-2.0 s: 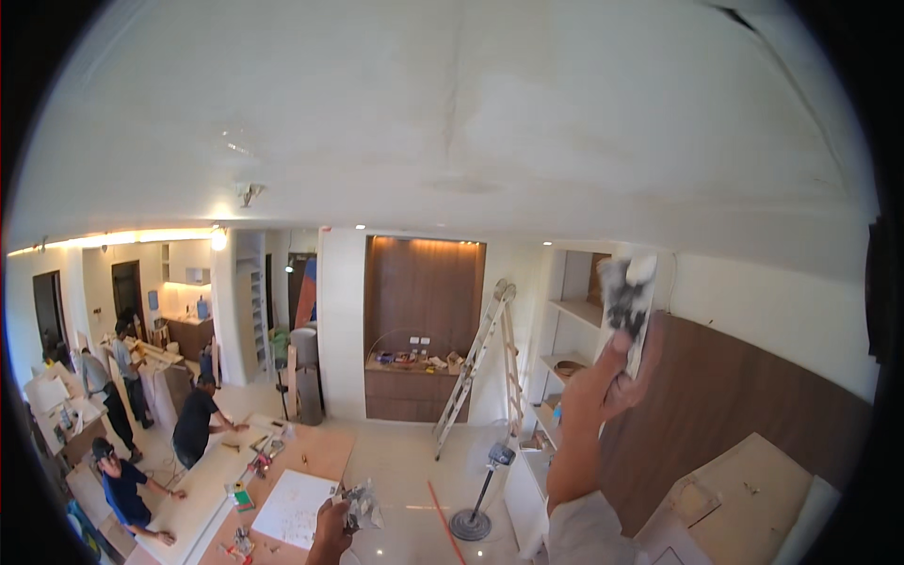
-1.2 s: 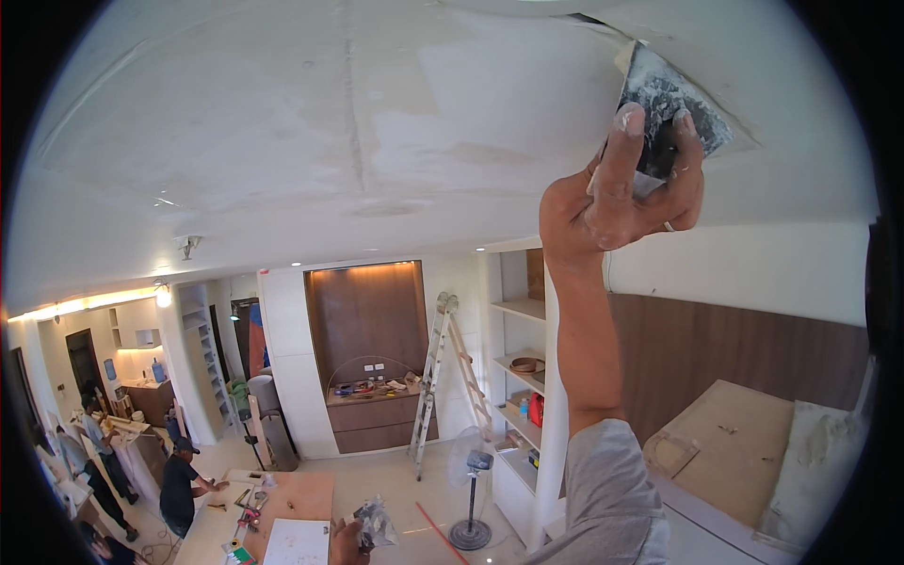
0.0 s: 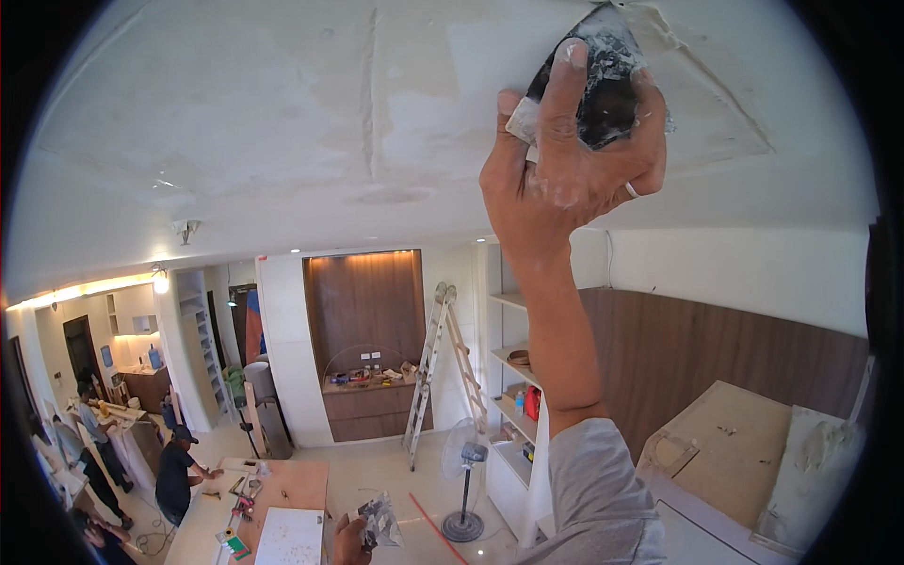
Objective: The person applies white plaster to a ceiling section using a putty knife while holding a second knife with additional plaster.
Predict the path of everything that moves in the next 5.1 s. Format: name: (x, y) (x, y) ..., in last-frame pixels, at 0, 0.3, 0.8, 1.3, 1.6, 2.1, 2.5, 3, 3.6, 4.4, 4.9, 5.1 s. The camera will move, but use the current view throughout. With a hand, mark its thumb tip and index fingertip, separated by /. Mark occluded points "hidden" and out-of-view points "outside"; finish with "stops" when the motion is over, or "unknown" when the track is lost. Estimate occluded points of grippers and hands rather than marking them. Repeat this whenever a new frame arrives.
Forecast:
wide metal putty knife: (590, 88) (559, 112) (644, 104) (584, 99) (619, 176) (675, 102) (707, 93) (741, 134) (722, 91) (735, 233) (419, 504) (426, 516)
plaster-smeared metal putty knife: (377, 524) (377, 525) (381, 524) (380, 525) (381, 527) (397, 520) (403, 521) (406, 523) (408, 525) (417, 523) (399, 506) (396, 519)
left hand: (362, 520)/(364, 509) (360, 521)/(364, 511) (366, 521)/(365, 509) (366, 522)/(360, 505) (366, 523)/(365, 509) (379, 517)/(381, 508) (390, 516)/(393, 511) (390, 517)/(394, 512) (395, 518)/(398, 513) (404, 517)/(409, 509) (391, 512)/(391, 503) (385, 522)/(384, 513)
right hand: (514, 95)/(551, 46) (527, 148)/(536, 100) (601, 115)/(617, 60) (539, 147)/(542, 72) (616, 171)/(634, 138) (693, 91)/(699, 87) (729, 72)/(740, 68) (780, 126)/(786, 121) (739, 78)/(756, 81) (757, 260)/(762, 252) (436, 523)/(423, 509) (446, 533)/(434, 521)

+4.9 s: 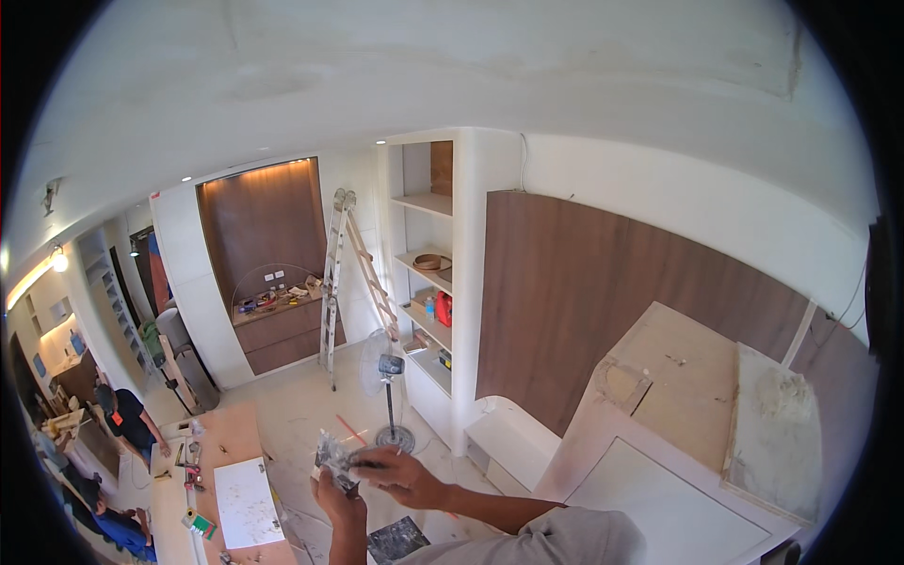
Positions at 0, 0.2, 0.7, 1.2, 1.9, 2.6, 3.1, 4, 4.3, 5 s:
wide metal putty knife: (353, 463) (363, 470) (408, 482) (389, 457) (317, 488) (304, 377) (257, 130) (251, 126) (256, 103) (257, 108)
plaster-smeared metal putty knife: (332, 460) (332, 474) (342, 483) (316, 492) (292, 486) (282, 546) outside outside stops
left hand: (325, 469)/(323, 458) (323, 481)/(319, 470) (330, 480)/(331, 467) (300, 491)/(297, 475) (275, 484)/(261, 472) (269, 555)/(257, 547) outside outside outside outside
right hand: (376, 480)/(359, 469) (389, 485)/(373, 475) (415, 461)/(403, 466) (416, 446)/(393, 446) (334, 500)/(317, 493) (331, 370)/(306, 366) (274, 132)/(276, 122) (250, 131)/(260, 122) (274, 93)/(278, 90) (254, 104)/(260, 104)

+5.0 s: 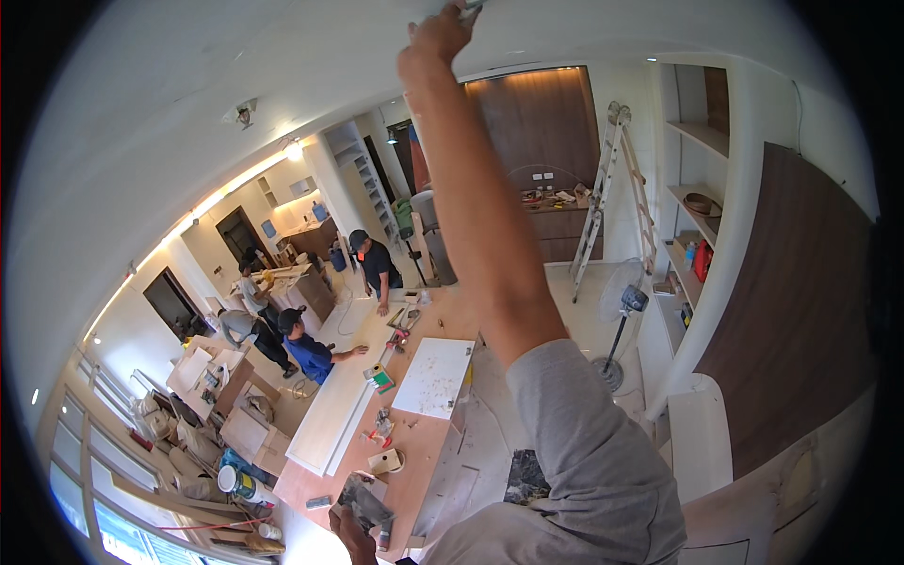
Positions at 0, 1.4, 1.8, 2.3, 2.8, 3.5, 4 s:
wide metal putty knife: (459, 7) (440, 30) (393, 8) (471, 19) (414, 18) (361, 111) (369, 444)
plaster-smeared metal putty knife: (363, 501) (379, 498) (387, 487) (382, 492) (387, 490) (377, 479) (361, 445)
left hand: (348, 509)/(346, 504) (362, 499)/(360, 490) (368, 490)/(366, 481) (366, 496)/(362, 483) (369, 493)/(365, 481) (363, 482)/(360, 473) (352, 449)/(350, 441)
right hand: (451, 3)/(464, 3) (474, 16)/(453, 9) outside (465, 17)/(467, 19) (401, 28)/(433, 9) (394, 109)/(374, 102) (400, 452)/(381, 439)

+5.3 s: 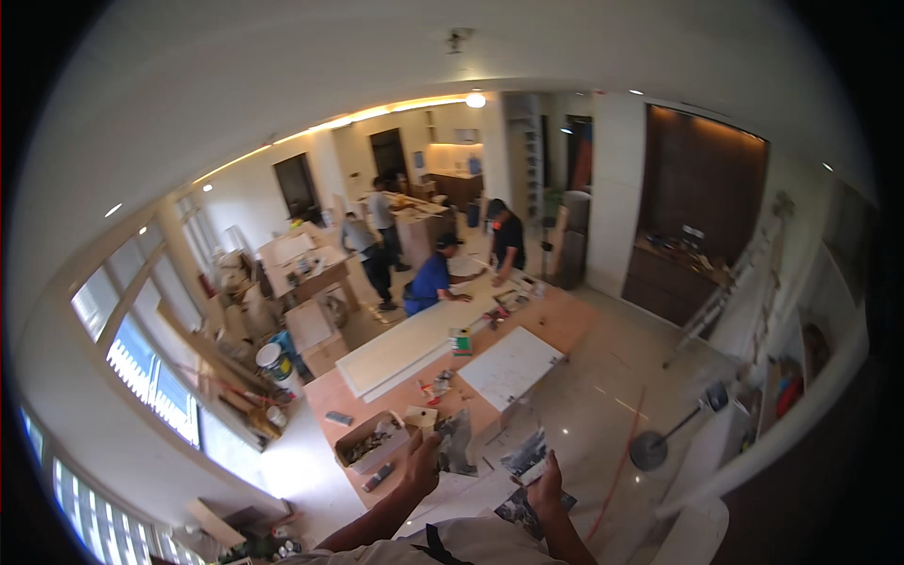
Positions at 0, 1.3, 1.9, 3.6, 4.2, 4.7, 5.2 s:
wide metal putty knife: (525, 458) (638, 538) outside outside (697, 544) hidden hidden
plaster-smeared metal putty knife: (452, 444) (574, 516) (609, 526) (582, 494) (583, 490) (559, 475) (539, 462)
left hand: (436, 438)/(440, 429) (578, 494)/(589, 493) (607, 514)/(617, 522) (574, 482)/(590, 485) (572, 477)/(584, 479) (550, 460)/(565, 460) (528, 451)/(545, 449)
right hand: (553, 452)/(538, 447) (656, 554)/(654, 535) outside outside/(668, 560) (709, 554)/(703, 542) unknown

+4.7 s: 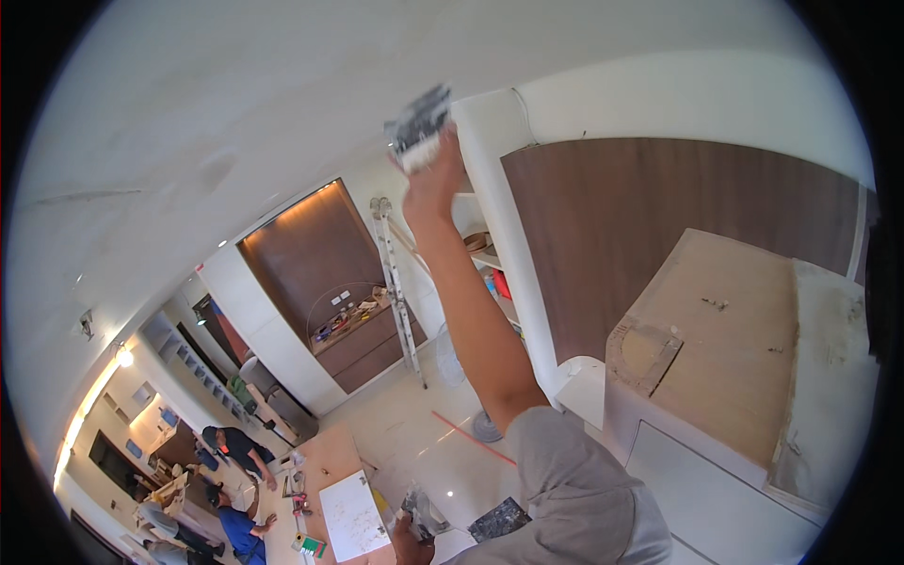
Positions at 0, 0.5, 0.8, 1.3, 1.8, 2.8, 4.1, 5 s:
wide metal putty knife: (420, 127) (367, 75) (383, 98) (372, 73) (392, 64) (409, 77) (386, 67) (396, 83)
plaster-smeared metal putty knife: (422, 513) (404, 525) (412, 522) (410, 525) (411, 527) (409, 530) stops
left hand: (404, 516)/(410, 505) (389, 530)/(394, 517) (394, 527)/(400, 515) (391, 531)/(397, 520) (393, 531)/(396, 519) (393, 534)/(396, 523) (385, 545)/(389, 534) (389, 541)/(394, 529)
right hand: (446, 130)/(433, 114) (368, 93)/(383, 73) (406, 99)/(395, 83) (362, 83)/(381, 68) (384, 77)/(396, 65) (376, 109)/(392, 77) (364, 87)/(408, 54) (378, 106)/(405, 74)

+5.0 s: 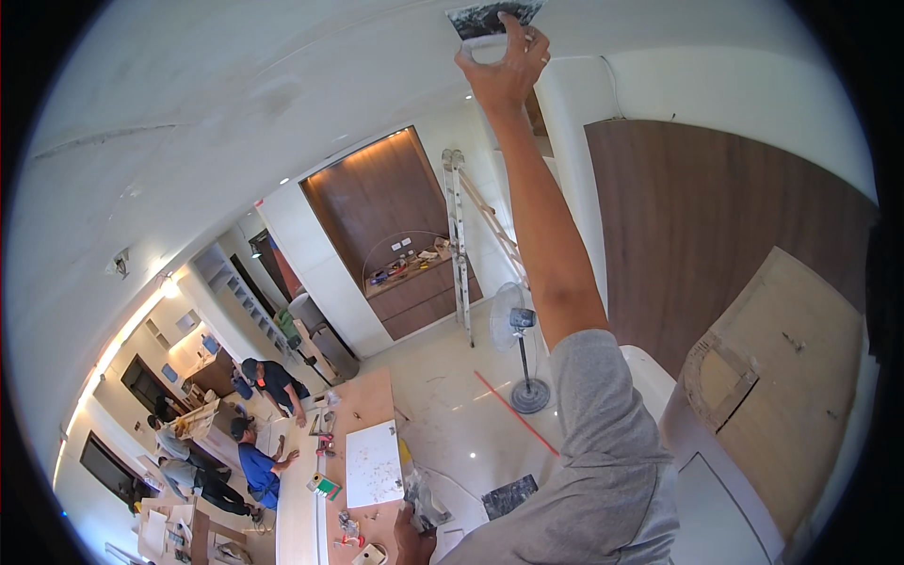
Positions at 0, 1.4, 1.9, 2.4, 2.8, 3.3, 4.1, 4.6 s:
wide metal putty knife: (490, 24) (525, 89) (562, 169) (641, 109) (465, 414) (457, 486) (498, 485) (475, 490)
plaster-smeared metal putty knife: (424, 501) (438, 497) (444, 470) (450, 461) (440, 464) (425, 487) (437, 523) (469, 521)
left hand: (406, 506)/(414, 495) (418, 501)/(424, 490) (445, 493)/(439, 479) (457, 476)/(451, 461) (426, 469)/(428, 458) (415, 491)/(416, 486) (421, 525)/(426, 521) (452, 521)/(460, 516)
right hand: (468, 47)/(502, 15) (527, 107)/(531, 93) (571, 171)/(570, 162) (648, 137)/(658, 114) (472, 418)/(470, 395) (482, 484)/(467, 472) (506, 466)/(498, 475) (495, 474)/(477, 484)

